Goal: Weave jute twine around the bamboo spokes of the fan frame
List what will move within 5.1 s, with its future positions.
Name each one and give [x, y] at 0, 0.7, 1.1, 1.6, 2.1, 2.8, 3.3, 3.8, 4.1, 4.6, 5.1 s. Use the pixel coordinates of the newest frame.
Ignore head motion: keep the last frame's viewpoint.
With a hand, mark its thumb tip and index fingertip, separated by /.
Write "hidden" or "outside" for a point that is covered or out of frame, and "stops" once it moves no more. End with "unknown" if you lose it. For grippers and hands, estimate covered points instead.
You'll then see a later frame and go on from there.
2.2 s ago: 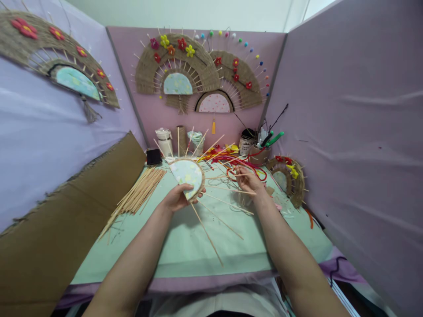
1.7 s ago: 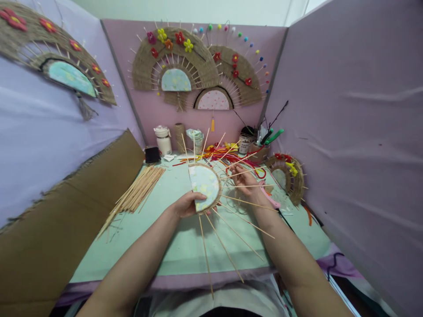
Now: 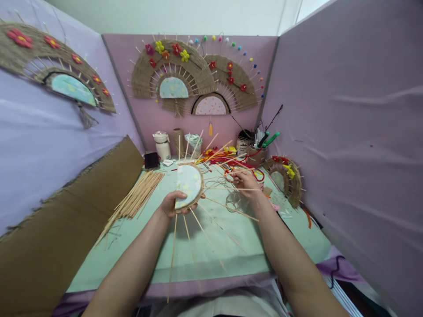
semicircular fan frame with bamboo spokes: [190, 186] [205, 197] [201, 200] [203, 201] [199, 196] [202, 201] [206, 206] [207, 202] [202, 207] [201, 212] [198, 208]
loose length of jute twine: [233, 194] [231, 195] [231, 195] [230, 193] [240, 188] [237, 185] [227, 188] [225, 188] [222, 188] [222, 188] [235, 196]
left hand: [186, 196]/[201, 188] [197, 205]/[214, 199] [196, 201]/[212, 194] [196, 207]/[213, 193] [194, 200]/[210, 185] [196, 205]/[215, 196] [199, 211]/[220, 200] [201, 197]/[217, 195] [200, 192]/[210, 192] [201, 202]/[214, 194] [199, 198]/[208, 194]
right hand: [234, 171]/[237, 171] [233, 171]/[237, 172] [231, 171]/[234, 172] [233, 169]/[236, 170] [262, 164]/[263, 162] [248, 166]/[248, 160] [216, 184]/[215, 170] [216, 181]/[218, 168] [212, 185]/[213, 172] [217, 181]/[217, 171] [240, 169]/[242, 165]

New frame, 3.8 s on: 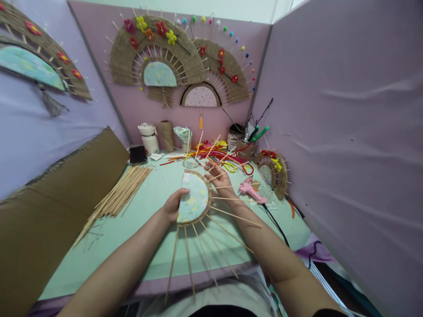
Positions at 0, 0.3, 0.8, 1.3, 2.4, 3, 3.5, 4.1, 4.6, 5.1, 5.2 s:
semicircular fan frame with bamboo spokes: [196, 197] [191, 202] [189, 208] [186, 204] [189, 217] [190, 216] stops
loose length of jute twine: [214, 182] [211, 182] [211, 183] [224, 190] [214, 188] [215, 187] [224, 193] [225, 189] [213, 189] stops
left hand: [190, 192]/[206, 190] [188, 188]/[199, 187] [190, 198]/[203, 189] [187, 193]/[197, 190] [193, 206]/[207, 197] [197, 195]/[210, 194] [197, 197]/[203, 193] [199, 199]/[202, 199] [198, 198]/[203, 194] [198, 190]/[207, 186] [198, 190]/[205, 183]
right hand: [205, 176]/[208, 162] [201, 180]/[202, 166] [206, 176]/[206, 166] [230, 163]/[231, 159] [201, 182]/[201, 169] [208, 175]/[208, 164] [232, 160]/[232, 157] [234, 158]/[234, 150] [193, 182]/[193, 174] [194, 186]/[194, 175] [197, 180]/[198, 171]

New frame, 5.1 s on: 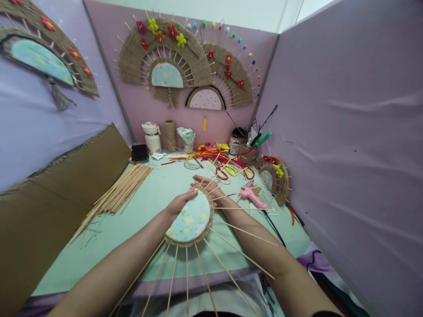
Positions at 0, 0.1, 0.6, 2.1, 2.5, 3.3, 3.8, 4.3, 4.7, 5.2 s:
semicircular fan frame with bamboo spokes: [193, 217] [193, 217] [194, 220] [179, 196] [177, 198] [171, 201] [186, 209] [186, 212] [186, 212] [184, 215]
loose length of jute twine: [214, 190] [215, 191] [224, 195] [222, 202] [221, 195] [213, 189] [213, 192] [212, 194] [215, 193] [225, 195]
left hand: [199, 191]/[209, 188] [200, 192]/[207, 185] [204, 197]/[205, 192] [180, 175]/[177, 166] [176, 175]/[176, 167] [173, 177]/[176, 168] [192, 186]/[193, 177] [191, 189]/[193, 180] [190, 188]/[192, 178] [191, 192]/[196, 184]
right hand: [195, 187]/[196, 176] [199, 181]/[199, 173] [225, 164]/[227, 162] [208, 185]/[208, 189] [215, 173]/[215, 177] [220, 173]/[224, 165] [198, 184]/[197, 184] [201, 188]/[200, 187] [212, 177]/[212, 177] [238, 163]/[240, 160]

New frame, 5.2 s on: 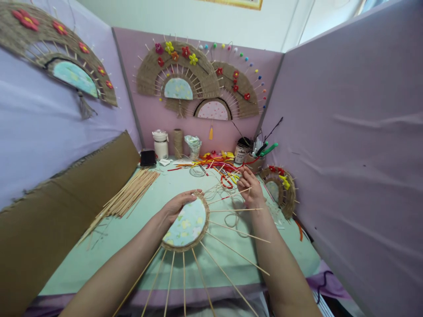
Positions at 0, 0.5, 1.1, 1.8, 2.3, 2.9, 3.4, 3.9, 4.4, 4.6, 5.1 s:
semicircular fan frame with bamboo spokes: [189, 222] [184, 207] [184, 205] [195, 211] [200, 221] [196, 212] [193, 214] [188, 211] [181, 198] [180, 199] [178, 200]
loose length of jute twine: [230, 204] [229, 206] [223, 205] [222, 201] [224, 203] [220, 202] [228, 208] [232, 207] [219, 206] stops
left hand: [197, 199]/[201, 191] [185, 186]/[185, 177] [181, 183]/[181, 174] [190, 190]/[189, 183] [196, 197]/[197, 194] [197, 192]/[202, 182] [196, 194]/[201, 185] [191, 190]/[196, 182] [173, 179]/[179, 169] [172, 180]/[177, 168] [169, 184]/[175, 168]
right hand: [244, 172]/[246, 169] [232, 180]/[231, 176] [216, 200]/[209, 195] [202, 194]/[200, 189] [205, 197]/[204, 198] [210, 191]/[208, 191] [235, 178]/[233, 173] [250, 171]/[249, 170] [210, 206]/[212, 210] [211, 203]/[213, 207] [214, 202]/[217, 206]

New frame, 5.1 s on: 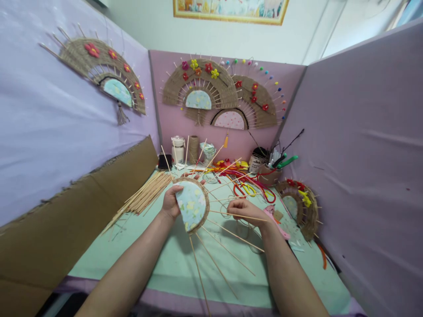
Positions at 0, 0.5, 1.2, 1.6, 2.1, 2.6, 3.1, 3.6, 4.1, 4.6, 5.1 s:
semicircular fan frame with bamboo spokes: [192, 204] [192, 206] [191, 203] [188, 201] [190, 206] [187, 198] [190, 201] [200, 205] [200, 203] [200, 197] [198, 196]
loose length of jute twine: [233, 212] [241, 216] [243, 217] [241, 215] [244, 216] [239, 217] [228, 222] [236, 210] stops
left hand: [185, 187]/[191, 172] [187, 189]/[194, 174] [185, 186]/[192, 173] [183, 185]/[189, 172] [187, 189]/[195, 176] [180, 183]/[186, 171] [181, 185]/[186, 171] [192, 189]/[195, 178] [196, 190]/[201, 186] [200, 195]/[207, 189] [199, 198]/[206, 185]
right hand: [228, 211]/[230, 215] [252, 189]/[251, 197] [257, 187]/[258, 194] [253, 187]/[254, 194] [258, 185]/[260, 193] [241, 194]/[244, 200] [222, 209]/[216, 201] [212, 207]/[211, 196] [213, 202]/[211, 193] [219, 199]/[216, 191] [219, 200]/[215, 199]

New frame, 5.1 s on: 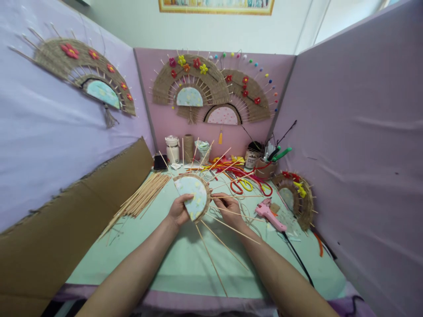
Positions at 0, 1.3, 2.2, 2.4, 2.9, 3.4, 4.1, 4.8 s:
semicircular fan frame with bamboo spokes: [193, 195] [175, 184] [176, 185] [177, 184] [176, 184] [171, 183] [170, 182] [198, 181]
loose length of jute twine: [234, 206] [236, 211] [225, 205] [226, 205] [225, 206] [233, 212] [224, 204] [226, 218]
left hand: [194, 196]/[202, 183] [177, 185]/[176, 172] [175, 182]/[182, 171] [174, 179]/[185, 171] [174, 181]/[181, 173] [170, 179]/[174, 171] [169, 179]/[172, 170] [196, 176]/[200, 169]
right hand: [214, 198]/[210, 197] [243, 183]/[243, 180] [206, 221]/[199, 223] [205, 224]/[198, 227] [206, 224]/[200, 225] [237, 191]/[240, 196] [216, 226]/[219, 230] [222, 200]/[216, 189]

